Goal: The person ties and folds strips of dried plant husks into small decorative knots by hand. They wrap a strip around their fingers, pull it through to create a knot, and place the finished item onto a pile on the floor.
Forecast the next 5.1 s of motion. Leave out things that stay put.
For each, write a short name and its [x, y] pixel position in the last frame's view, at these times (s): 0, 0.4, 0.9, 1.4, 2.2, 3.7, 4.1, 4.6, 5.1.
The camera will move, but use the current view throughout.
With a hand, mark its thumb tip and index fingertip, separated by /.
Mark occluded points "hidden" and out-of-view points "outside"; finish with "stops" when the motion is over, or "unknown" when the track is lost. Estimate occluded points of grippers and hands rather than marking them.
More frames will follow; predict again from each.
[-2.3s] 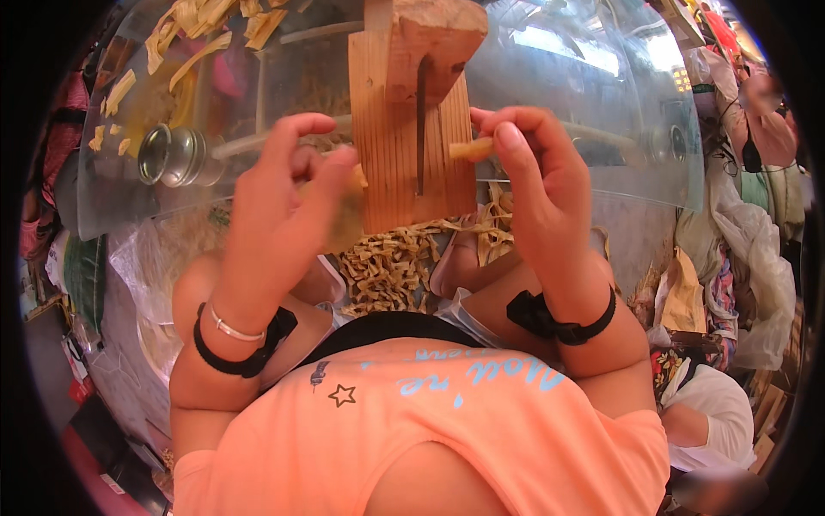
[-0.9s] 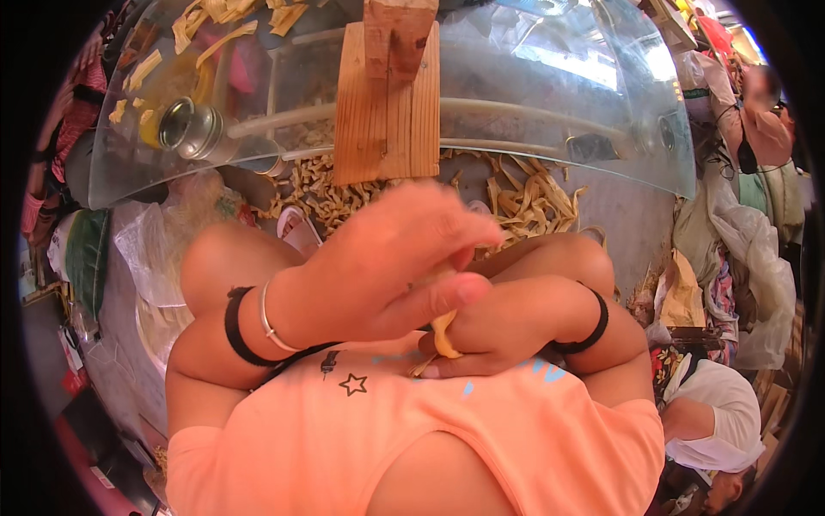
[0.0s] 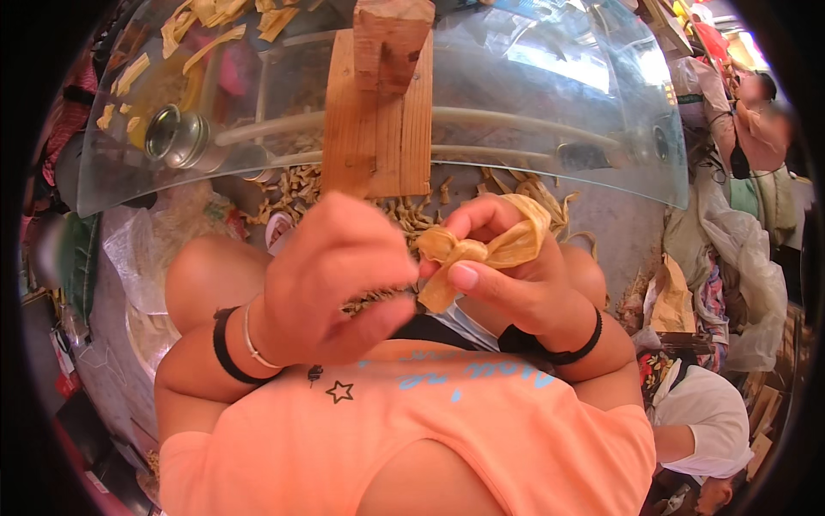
long yellow dried husk strip: [500, 245] [537, 283] [518, 278] [516, 276] [502, 261] [383, 141] [364, 203] [438, 270] [455, 239]
left hand: [413, 303]/[425, 270] [408, 285]/[416, 228] [423, 297]/[405, 286] [445, 307]/[438, 243] [411, 300]/[408, 269] [352, 146]/[342, 143] [350, 212]/[359, 194] [384, 294]/[383, 248] [428, 300]/[422, 244]
right hand: [455, 272]/[443, 237] [429, 275]/[446, 257] [432, 265]/[435, 237] [435, 275]/[442, 278] [454, 257]/[468, 291] [411, 140]/[430, 128] [374, 280]/[385, 223] [507, 221]/[477, 245] [435, 285]/[438, 328]

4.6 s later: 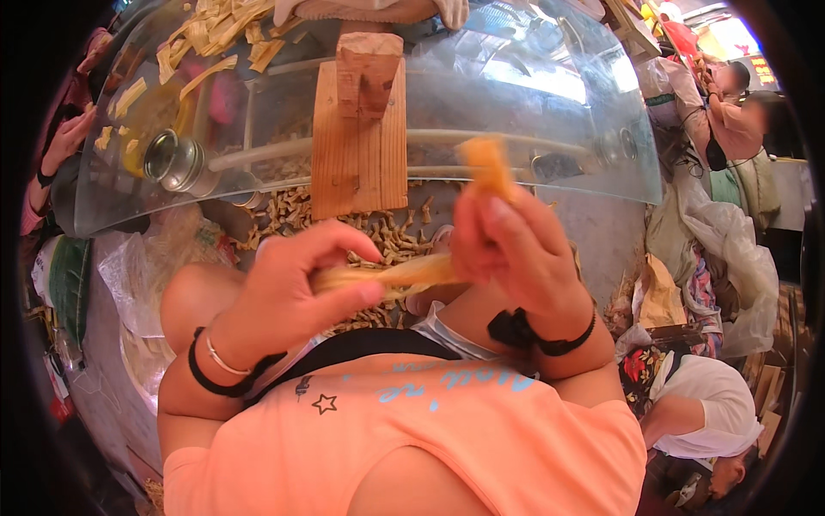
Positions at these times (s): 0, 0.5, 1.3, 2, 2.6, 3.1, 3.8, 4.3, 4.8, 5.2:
long yellow dried husk strip: [419, 271] [433, 242] [490, 266] [415, 272] [419, 270] [405, 257] [376, 248] [364, 160] [287, 216] [451, 208]
left hand: [372, 297]/[369, 257] [411, 297]/[403, 247] [412, 286]/[412, 247] [348, 280]/[355, 255] [366, 281]/[386, 248] [333, 285]/[339, 257] [369, 270]/[353, 203] [346, 163]/[336, 158] [275, 236]/[288, 210] [405, 288]/[394, 198]
right hand: [475, 220]/[452, 246] [417, 285]/[423, 327] [412, 254]/[440, 242] [431, 260]/[448, 262] [428, 260]/[443, 273] [461, 238]/[468, 274] [383, 244]/[401, 194] [392, 148]/[413, 144] [399, 262]/[415, 209] [424, 225]/[394, 231]

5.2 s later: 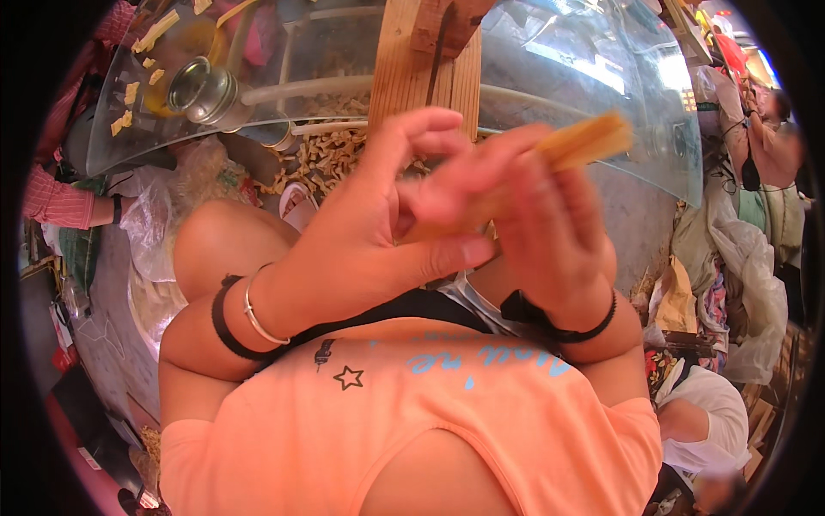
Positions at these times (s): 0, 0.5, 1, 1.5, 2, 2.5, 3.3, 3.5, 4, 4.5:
long yellow dried husk strip: [541, 161] [494, 203] [559, 202] [527, 224] [488, 209] [556, 208] [460, 202] [437, 203] [430, 93] [369, 69]
left hand: [478, 242]/[466, 143] [484, 220]/[483, 172] [463, 231]/[483, 182] [474, 207]/[476, 176] [391, 235]/[375, 236] [451, 247]/[462, 220] [429, 246]/[413, 190] [450, 224]/[442, 188] [408, 89]/[391, 88] [342, 92]/[362, 80]
right hand: [515, 173]/[477, 175] [477, 241]/[463, 277] [506, 241]/[508, 213] [466, 209]/[503, 186] [505, 215]/[511, 204] [484, 242]/[495, 243] [458, 280]/[455, 189] [448, 212]/[465, 156] [462, 92]/[473, 82] [438, 183]/[451, 131]

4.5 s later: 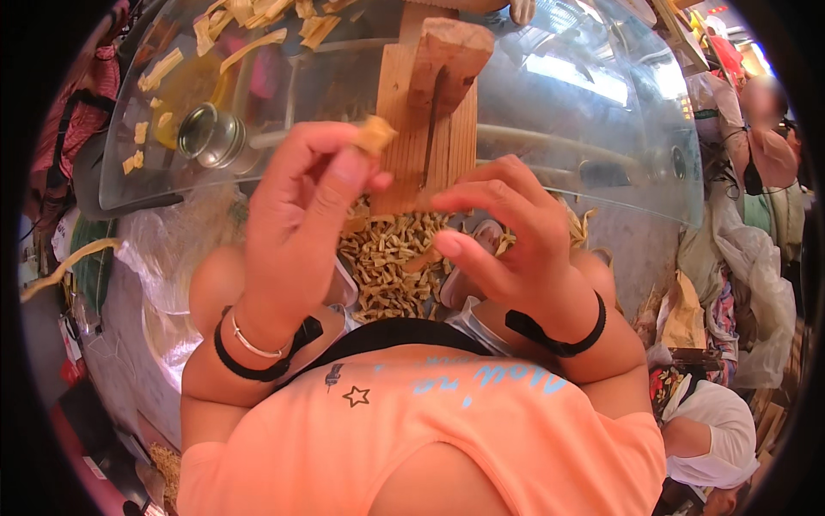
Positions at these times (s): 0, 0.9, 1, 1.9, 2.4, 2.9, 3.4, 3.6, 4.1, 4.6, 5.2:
long yellow dried husk strip: [371, 139] [447, 367] [462, 305] [539, 294] [478, 273] [487, 275] [504, 266] [474, 270] [465, 263] [429, 153] [420, 192]
left hand: [347, 164]/[365, 149] [488, 346]/[493, 320] [489, 313]/[490, 285] [451, 274]/[463, 232] [424, 280]/[414, 281] [444, 295]/[447, 249] [449, 298]/[474, 280] [431, 284]/[440, 271] [436, 306]/[439, 246] [402, 163]/[390, 151] [394, 178]/[396, 162]
right hand: [439, 242]/[449, 196] [446, 381]/[432, 371] [448, 348]/[468, 367] [462, 264]/[477, 251] [500, 267]/[491, 260] [528, 240]/[499, 284] [543, 190]/[524, 250] [569, 181]/[557, 253] [463, 343]/[453, 278] [470, 149]/[477, 133] [439, 228]/[450, 176]

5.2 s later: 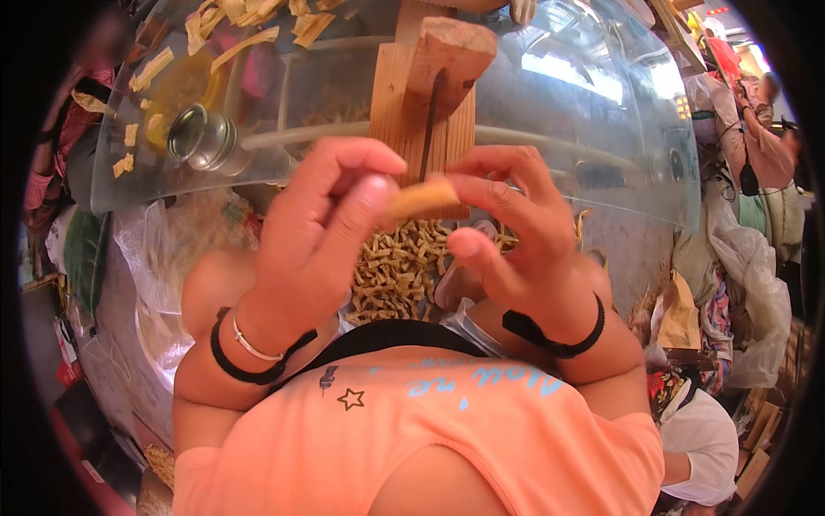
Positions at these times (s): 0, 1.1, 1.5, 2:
long yellow dried husk strip: [415, 200] [497, 251] [533, 266] [518, 254]
left hand: [388, 185]/[389, 168] [466, 305]/[470, 288] [447, 302]/[464, 244] [475, 307]/[490, 290]
right hand: [434, 238]/[446, 184] [478, 268]/[445, 294] [481, 312]/[475, 294] [455, 276]/[469, 260]

